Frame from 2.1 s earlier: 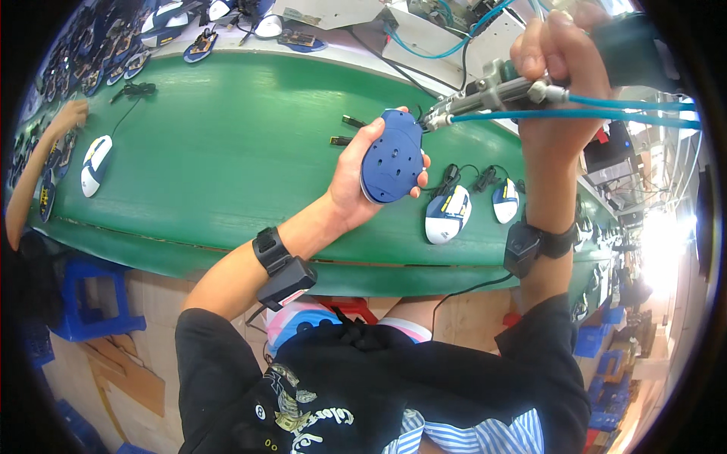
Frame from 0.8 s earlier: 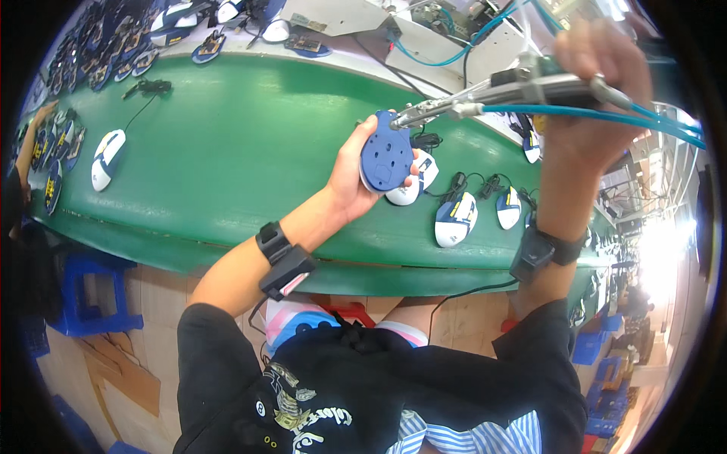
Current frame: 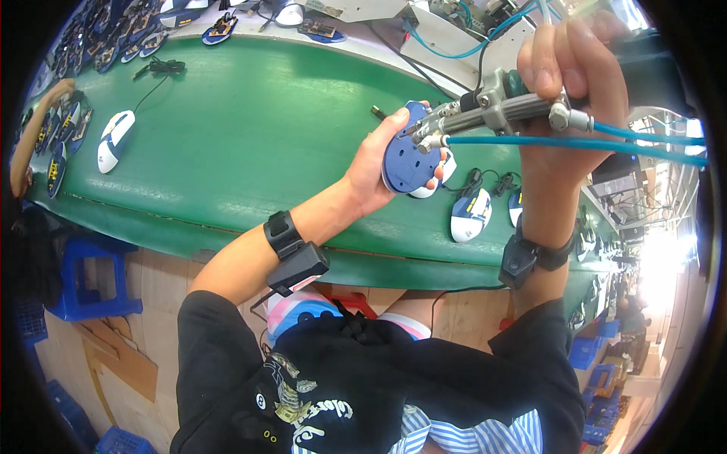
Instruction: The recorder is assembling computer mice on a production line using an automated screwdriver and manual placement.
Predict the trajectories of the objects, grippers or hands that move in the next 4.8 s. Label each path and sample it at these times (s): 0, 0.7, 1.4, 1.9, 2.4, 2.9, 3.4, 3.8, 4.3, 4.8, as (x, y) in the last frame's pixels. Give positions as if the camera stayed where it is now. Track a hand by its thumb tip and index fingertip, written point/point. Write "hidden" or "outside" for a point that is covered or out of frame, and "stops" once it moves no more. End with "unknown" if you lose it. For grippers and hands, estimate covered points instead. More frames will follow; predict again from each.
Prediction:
green pneumatic screwdriver with blue hoses: (545, 91) (560, 117) (556, 115) (514, 128) (496, 128) (604, 150) (556, 182) (535, 174) (565, 155) (405, 34)
white and blue wired mouse: (410, 150) (394, 137) (383, 132) (364, 131) (354, 131) (362, 102) (347, 142) stops
white and blue wired mouse: (115, 141) (115, 141) (115, 141) (115, 141) (115, 141) (115, 141) (115, 141) (128, 128) (196, 133) (285, 165)
left hand: (398, 106)/(435, 121) (374, 95)/(404, 97) (369, 95)/(398, 97) (359, 90)/(389, 98) (355, 90)/(387, 101) (350, 90)/(356, 84) (200, 122)/(180, 70) (136, 145)/(133, 112) (196, 122)/(208, 93) (253, 145)/(296, 131)
right hand: (589, 43)/(579, 52) (592, 87)/(585, 75) (611, 74)/(602, 115) (587, 58)/(592, 126) (569, 56)/(570, 114) (669, 96)/(665, 73) (578, 131)/(587, 89) (549, 143)/(559, 104) (568, 97)/(559, 78) outside

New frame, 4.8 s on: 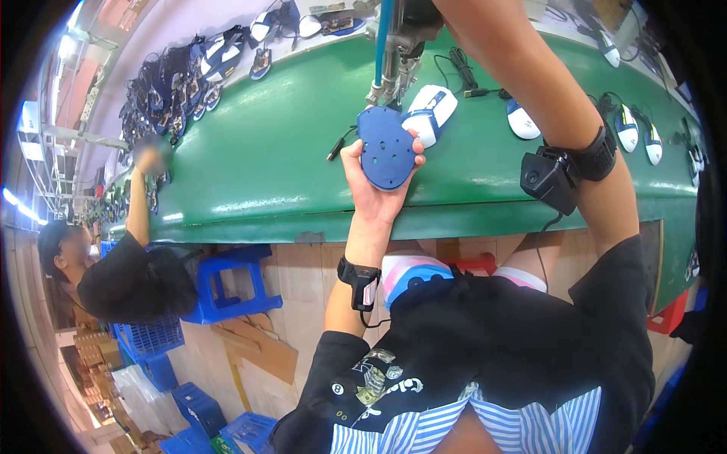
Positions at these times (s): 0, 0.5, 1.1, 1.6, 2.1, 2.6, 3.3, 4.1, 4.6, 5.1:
green pneumatic screwdriver with blue hoses: (407, 23) (380, 51) (380, 60) (377, 63) (374, 65) (365, 79) (353, 99) (360, 92) (411, 104) (402, 118)
left hand: (355, 139)/(387, 115) (357, 140)/(402, 122) (352, 145)/(397, 127) (358, 139)/(400, 122) (360, 140)/(403, 124) (360, 135)/(397, 118) stops

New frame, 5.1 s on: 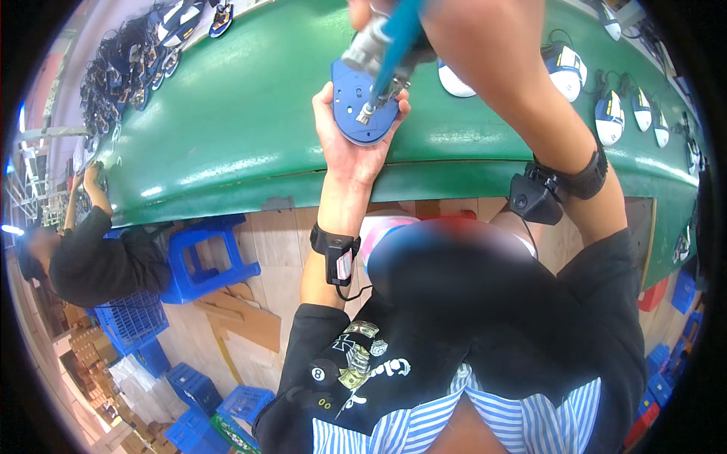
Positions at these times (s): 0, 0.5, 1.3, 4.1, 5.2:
green pneumatic screwdriver with blue hoses: (395, 40) (384, 47) (392, 71) (665, 95) (654, 110)
white and blue wired mouse: (363, 100) (361, 98) (358, 93) (375, 84) (375, 84)
white and blue wired mouse: hidden hidden hidden (161, 37) (64, 79)
left hand: (330, 83)/(376, 66) (325, 84)/(363, 67) (331, 79)/(364, 61) (140, 54)/(154, 35) (47, 106)/(64, 76)
right hand: outside outside outside (624, 63)/(627, 40) (611, 85)/(616, 56)

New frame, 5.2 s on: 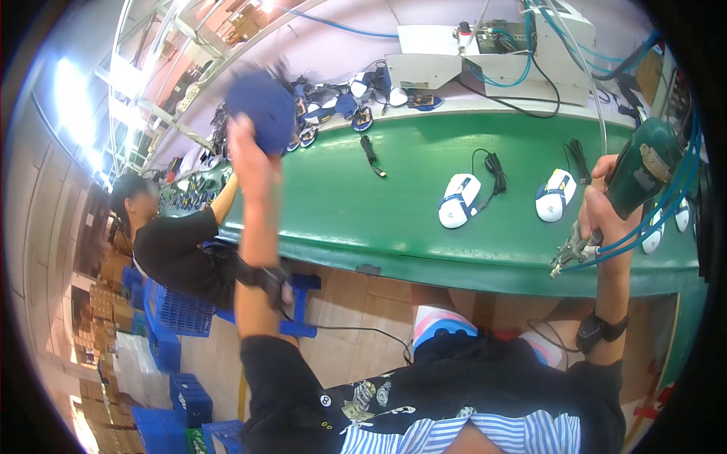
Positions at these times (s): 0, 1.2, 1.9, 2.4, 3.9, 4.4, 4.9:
green pneumatic screwdriver with blue hoses: (622, 195) (407, 183) (398, 130) (405, 116) hidden hidden (449, 143)
white and blue wired mouse: (261, 111) (433, 248) (427, 198) (413, 193) (418, 190) (411, 192) (413, 194)
left hand: (246, 120)/(258, 108) (423, 245)/(421, 234) (415, 193)/(416, 178) (409, 189)/(409, 178) (398, 163)/(434, 166) (400, 166)/(432, 170) (403, 168)/(435, 174)
right hand: (587, 190)/(594, 167) (378, 134)/(382, 109) (360, 81)/(362, 67) (358, 55)/(354, 39) unknown

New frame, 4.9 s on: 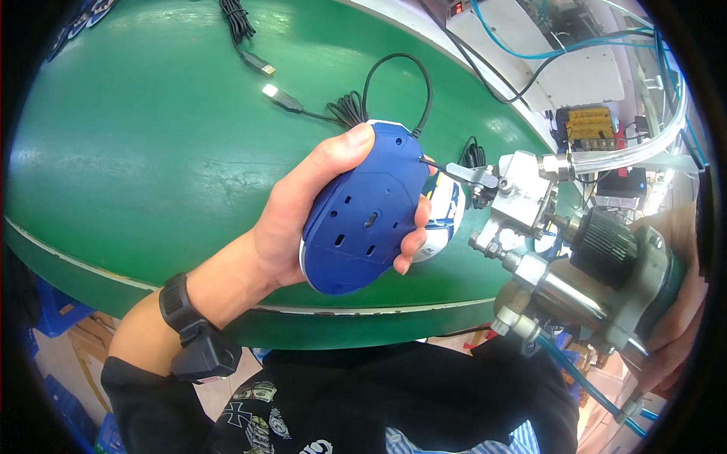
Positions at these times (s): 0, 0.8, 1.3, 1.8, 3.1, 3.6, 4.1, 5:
green pneumatic screwdriver with blue hoses: (619, 261) (648, 255) (639, 239) hidden (598, 294) (573, 291) (620, 327) (499, 376)
white and blue wired mouse: (363, 209) (349, 191) (367, 200) (346, 171) (345, 164) (348, 168) (331, 157) (340, 158)
left hand: (358, 127)/(426, 171) (333, 111)/(402, 155) (358, 116)/(426, 168) (297, 88)/(368, 120) (305, 88)/(395, 123) (315, 91)/(402, 129) (298, 83)/(381, 114) (305, 91)/(378, 121)

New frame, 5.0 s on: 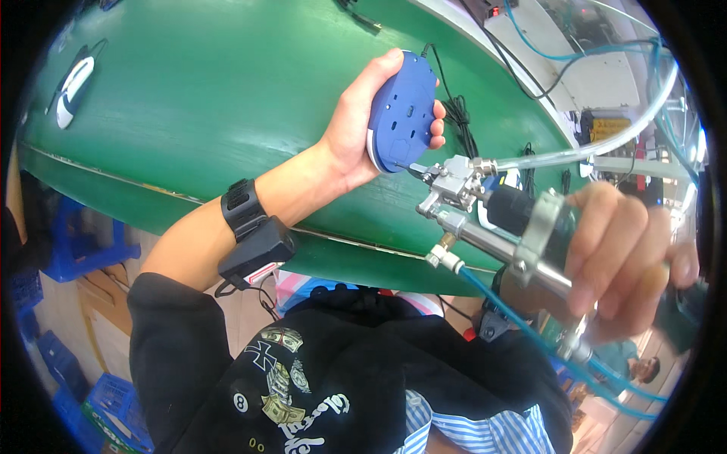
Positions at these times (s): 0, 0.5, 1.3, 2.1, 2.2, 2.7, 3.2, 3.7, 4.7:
green pneumatic screwdriver with blue hoses: (545, 233) (646, 224) (617, 315) (641, 274) (641, 273) (615, 258) (665, 267) (662, 253) (684, 232)
white and blue wired mouse: (401, 112) (375, 116) hidden (414, 135) stops
left hand: (386, 51)/(435, 87) (380, 107)/(390, 69) (359, 88)/(359, 51) unknown
right hand: (661, 273)/(671, 277) (608, 286)/(616, 244) (587, 340)/(609, 315) (620, 300)/(630, 280) (611, 307)/(627, 279) (585, 297)/(596, 248) (623, 332)/(647, 272) (622, 314)/(637, 261) (651, 329)/(638, 211)

